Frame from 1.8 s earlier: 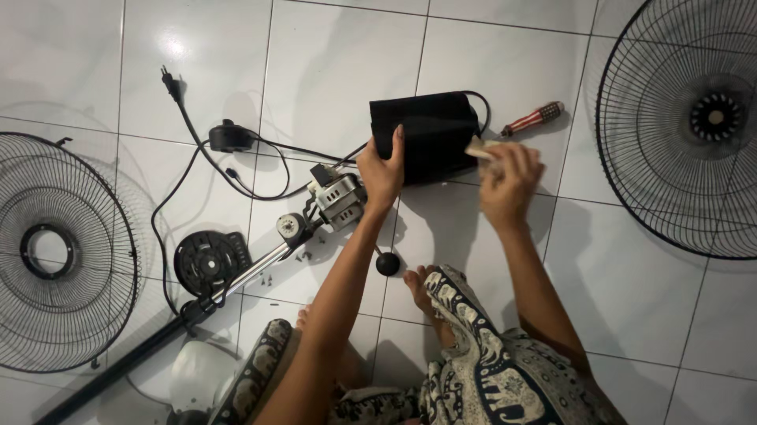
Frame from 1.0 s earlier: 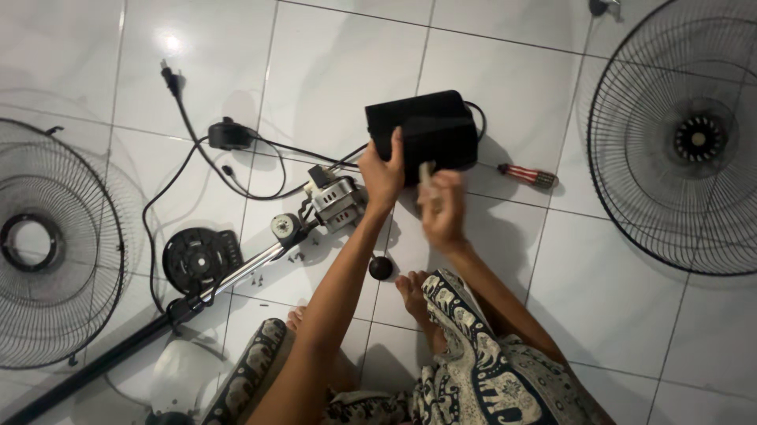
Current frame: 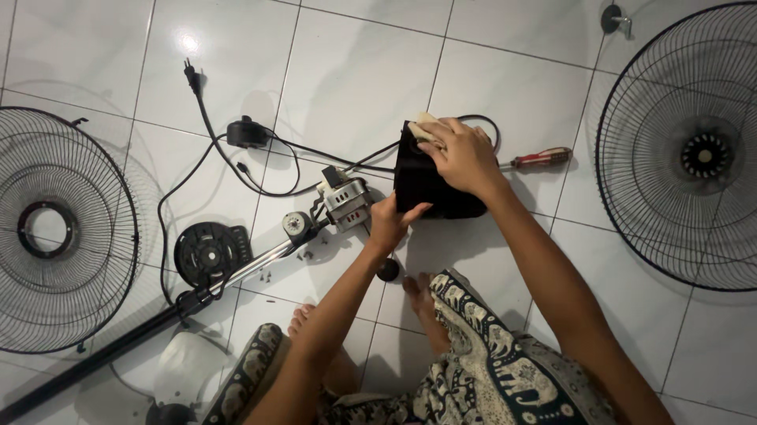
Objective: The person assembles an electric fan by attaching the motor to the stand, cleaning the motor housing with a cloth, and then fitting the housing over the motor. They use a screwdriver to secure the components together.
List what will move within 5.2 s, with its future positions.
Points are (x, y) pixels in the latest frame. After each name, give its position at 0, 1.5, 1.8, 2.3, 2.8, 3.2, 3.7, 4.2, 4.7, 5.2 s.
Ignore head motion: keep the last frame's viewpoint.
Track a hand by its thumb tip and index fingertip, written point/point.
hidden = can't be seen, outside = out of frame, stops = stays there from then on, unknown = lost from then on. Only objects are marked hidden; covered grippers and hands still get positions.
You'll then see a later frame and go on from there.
black plastic motor housing: (433, 177) (458, 168) (460, 171) (453, 191) (458, 180) (461, 172) (455, 180) (464, 185) (455, 191) (475, 195)
beige cloth: (426, 129) (512, 125) (545, 122) (443, 148) (507, 122) (469, 202) (474, 147) (497, 214) (465, 157) (506, 95)
left hand: (428, 205)/(411, 195) (403, 169)/(398, 170) (416, 179)/(397, 151) (477, 227)/(430, 160) (473, 226)/(428, 157) (473, 218)/(443, 168) (480, 223)/(432, 153) (481, 234)/(440, 153) (483, 225)/(430, 162) (478, 220)/(428, 162)
right hand: (421, 146)/(421, 124) (540, 109)/(518, 102) (563, 115)/(563, 103) (444, 173)/(450, 149) (506, 113)/(513, 111) (470, 220)/(449, 207) (487, 158)/(484, 137) (511, 226)/(510, 210) (437, 133)/(452, 132) (532, 41)/(524, 49)

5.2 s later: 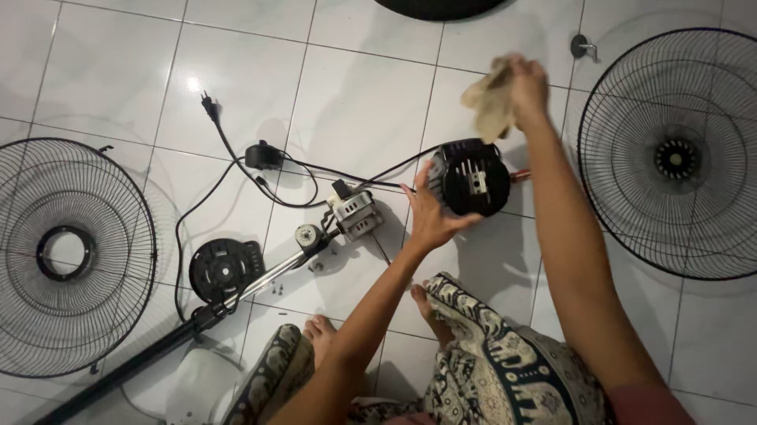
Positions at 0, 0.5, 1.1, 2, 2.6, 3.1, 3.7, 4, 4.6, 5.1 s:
black plastic motor housing: (471, 178) (465, 179) (465, 179) (485, 197) (494, 191) (490, 190) (493, 190) (496, 190) (447, 168) (417, 148)
beige cloth: (493, 100) (390, 146) (502, 147) (509, 210) (496, 230) (485, 240) (505, 216) (523, 264) (492, 241) (535, 240)
left hand: (475, 211)/(427, 161) (357, 145)/(392, 150) (502, 219)/(493, 159) (477, 253)/(477, 156) (473, 238)/(484, 162) (469, 234)/(472, 156) (471, 234)/(476, 157) (481, 245)/(478, 161) (455, 194)/(397, 127) (356, 153)/(372, 147)
right hand: (513, 52)/(506, 60) (457, 154)/(470, 114) (511, 137)/(498, 144) (521, 211)/(523, 211) (493, 238)/(503, 229) (493, 259)/(489, 244) (502, 228)/(502, 224) (530, 273)/(531, 268) (504, 252)/(507, 247) (539, 245)/(549, 246)

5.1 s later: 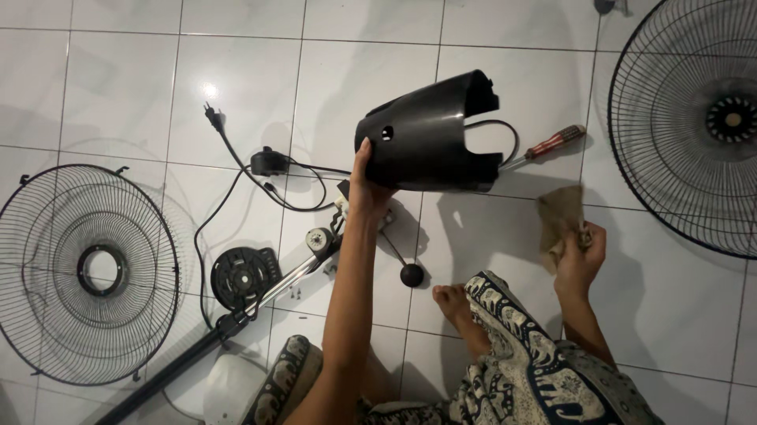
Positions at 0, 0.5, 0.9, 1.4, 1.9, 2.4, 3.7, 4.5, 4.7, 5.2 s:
black plastic motor housing: (428, 135) (435, 166) (403, 166) (430, 93) (485, 94) (480, 109) (393, 183) (390, 198) (391, 188) (399, 186)
fan stand pole with motor: (272, 295) (272, 295) (272, 295) (243, 312) (248, 298) (199, 330) (231, 286) (246, 283) stops
left hand: (365, 145)/(382, 137) (358, 124)/(395, 128) (340, 105)/(366, 118) (337, 261)/(311, 238) (328, 245)/(319, 243) (296, 266)/(287, 270) (289, 270)/(268, 275) (301, 265)/(287, 269) (301, 265)/(287, 267) (300, 262)/(281, 269)
right hand: (567, 227)/(577, 227) (539, 216)/(599, 167) (429, 129)/(366, 119) (458, 115)/(460, 92) (497, 138)/(518, 121) (496, 142)/(516, 128) (428, 171)/(430, 149) (398, 176)/(399, 157) (398, 161)/(409, 148) (439, 167)/(433, 154)

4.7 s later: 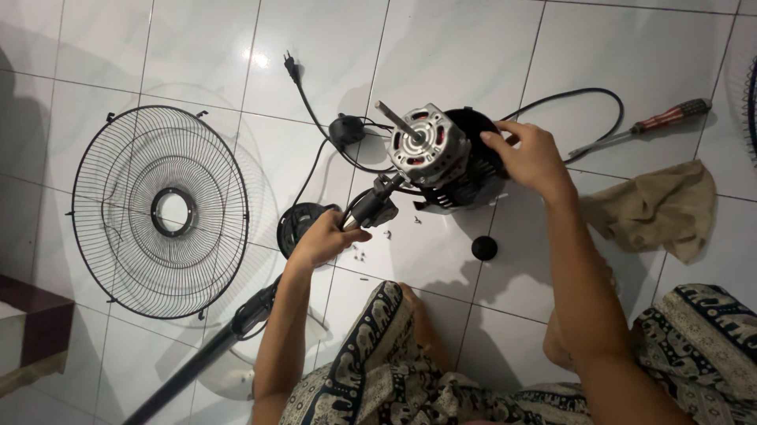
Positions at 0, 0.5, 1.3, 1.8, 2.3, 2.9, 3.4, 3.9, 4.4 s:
black plastic motor housing: (471, 163) (478, 163) (478, 151) (489, 149) (491, 156) (503, 165) (490, 184) (485, 182) (483, 178)
fan stand pole with motor: (323, 244) (329, 241) (336, 239) (335, 236) (333, 242) (352, 259) stops
left hand: (368, 237)/(354, 238) (369, 234)/(350, 238) (371, 235)/(353, 241) (366, 233)/(353, 238) (362, 241)/(344, 241) (393, 259)/(384, 263) (395, 261)/(386, 265) (397, 256)/(388, 260) (399, 259)/(394, 262)
right hand: (482, 134)/(493, 123) (528, 143)/(517, 132) (476, 207)/(509, 145) (502, 203)/(530, 126) (511, 213)/(524, 128) (511, 205)/(531, 137) (517, 191)/(526, 147) (516, 196)/(526, 159) (514, 197)/(515, 165)

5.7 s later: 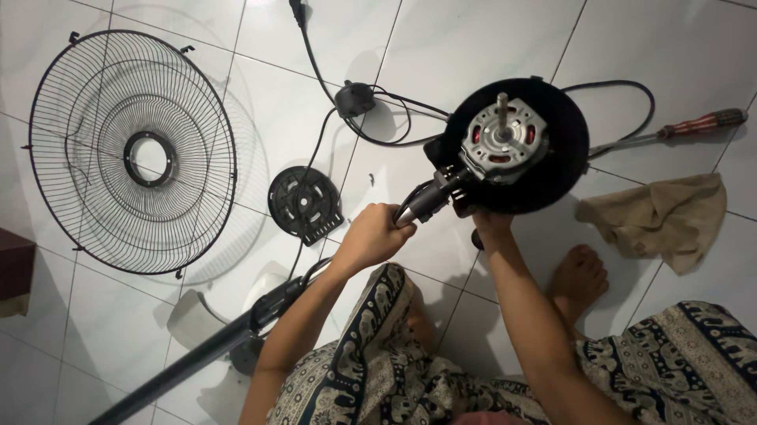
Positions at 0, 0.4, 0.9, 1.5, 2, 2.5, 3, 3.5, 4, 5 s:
black plastic motor housing: (516, 148) (519, 156) (502, 156) (502, 138) (496, 128) hidden hidden hidden hidden hidden
fan stand pole with motor: (369, 238) (366, 237) (364, 237) (356, 232) (355, 233) (356, 240) (362, 244) (363, 245) (365, 246) (344, 238)
left hand: (410, 228)/(404, 230) (406, 233)/(391, 241) (403, 233)/(391, 238) (393, 230)/(393, 228) (396, 217)/(385, 221) (397, 221)/(389, 222) (405, 237)/(398, 230) (406, 240)/(398, 240) (402, 240)/(400, 236) (372, 249)/(358, 240)
right hand: (509, 179)/(498, 168) (517, 168)/(502, 155) (524, 165)/(506, 148) (528, 158)/(508, 138) (524, 177)/(505, 155) unknown

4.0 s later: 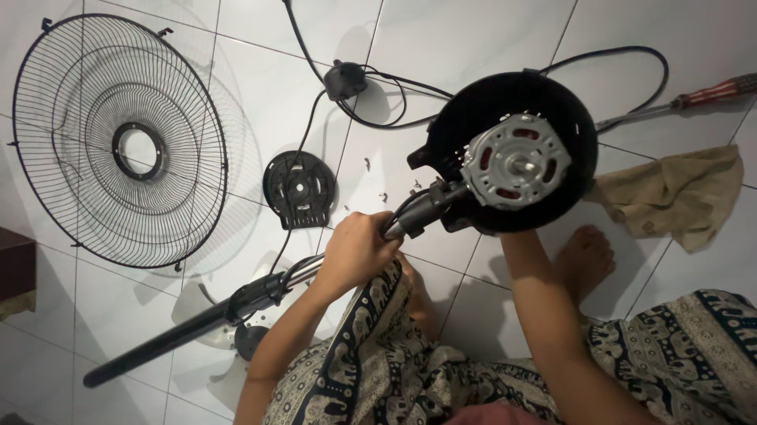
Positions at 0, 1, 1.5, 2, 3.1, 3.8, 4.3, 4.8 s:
fan stand pole with motor: (358, 247) (335, 242) (341, 226) (337, 223) (339, 244) (340, 241) (344, 255) (345, 255)
left hand: (396, 240)/(394, 235) (364, 252)/(350, 243) (357, 239)/(343, 236) (344, 236)/(346, 236) (346, 262)/(348, 266) (349, 253)/(345, 255) (348, 272)/(347, 269) (354, 275)/(346, 271)

